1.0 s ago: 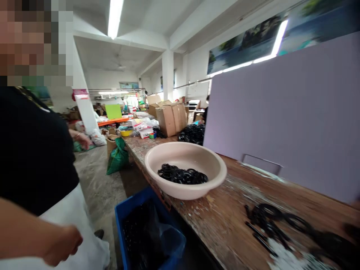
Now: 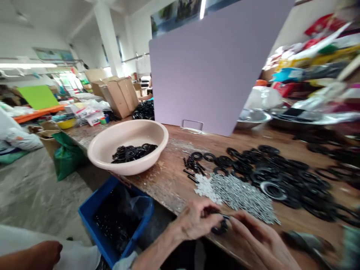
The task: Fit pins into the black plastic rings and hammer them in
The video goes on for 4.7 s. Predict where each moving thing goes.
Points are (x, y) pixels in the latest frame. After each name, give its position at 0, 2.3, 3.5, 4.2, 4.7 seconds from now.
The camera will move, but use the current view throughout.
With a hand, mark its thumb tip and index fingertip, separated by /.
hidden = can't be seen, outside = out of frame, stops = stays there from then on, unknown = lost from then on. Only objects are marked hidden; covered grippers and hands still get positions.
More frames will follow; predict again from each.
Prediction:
small hammer: (309, 251) (250, 231) (316, 243) stops
black plastic ring: (220, 224) (221, 224) (218, 224) (214, 218) (211, 217)
left hand: (220, 222)/(222, 216) (218, 221)/(219, 230) (214, 219)/(219, 226) (209, 214)/(210, 221) (206, 216)/(211, 220)
right hand: (230, 224)/(230, 226) (271, 269)/(255, 248) (269, 235)/(262, 229) (242, 216)/(242, 221) (240, 224)/(234, 215)

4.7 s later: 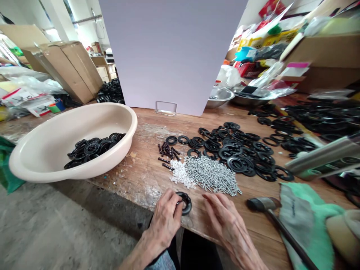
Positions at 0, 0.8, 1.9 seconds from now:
black plastic ring: (183, 202) (185, 206) (185, 219)
left hand: (179, 203)/(184, 205) (184, 203)/(183, 206) (181, 211)/(184, 217)
right hand: (209, 203)/(203, 194) (215, 198)/(210, 197) (191, 216)/(189, 213)

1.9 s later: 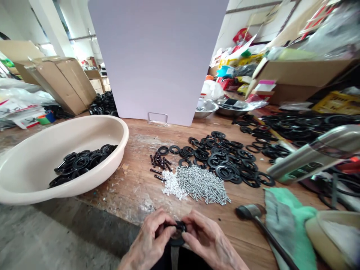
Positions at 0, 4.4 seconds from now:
small hammer: (258, 221) (273, 243)
left hand: (173, 225)/(176, 231) (166, 205)/(159, 193)
right hand: (183, 230)/(181, 227) (294, 269)/(279, 250)

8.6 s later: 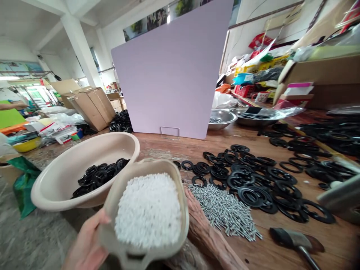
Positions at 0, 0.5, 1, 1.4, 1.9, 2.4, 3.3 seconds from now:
pile of small white plastic pieces: hidden (177, 210) (174, 219) (172, 220) (177, 231) hidden hidden

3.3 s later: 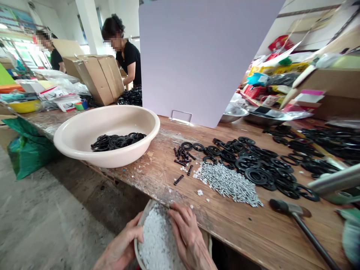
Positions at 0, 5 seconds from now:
green and grey cloth: (352, 234) (212, 143)
left hand: (144, 241)/(155, 212) (196, 105)/(194, 115)
right hand: (180, 215)/(172, 205) (241, 122)/(230, 126)

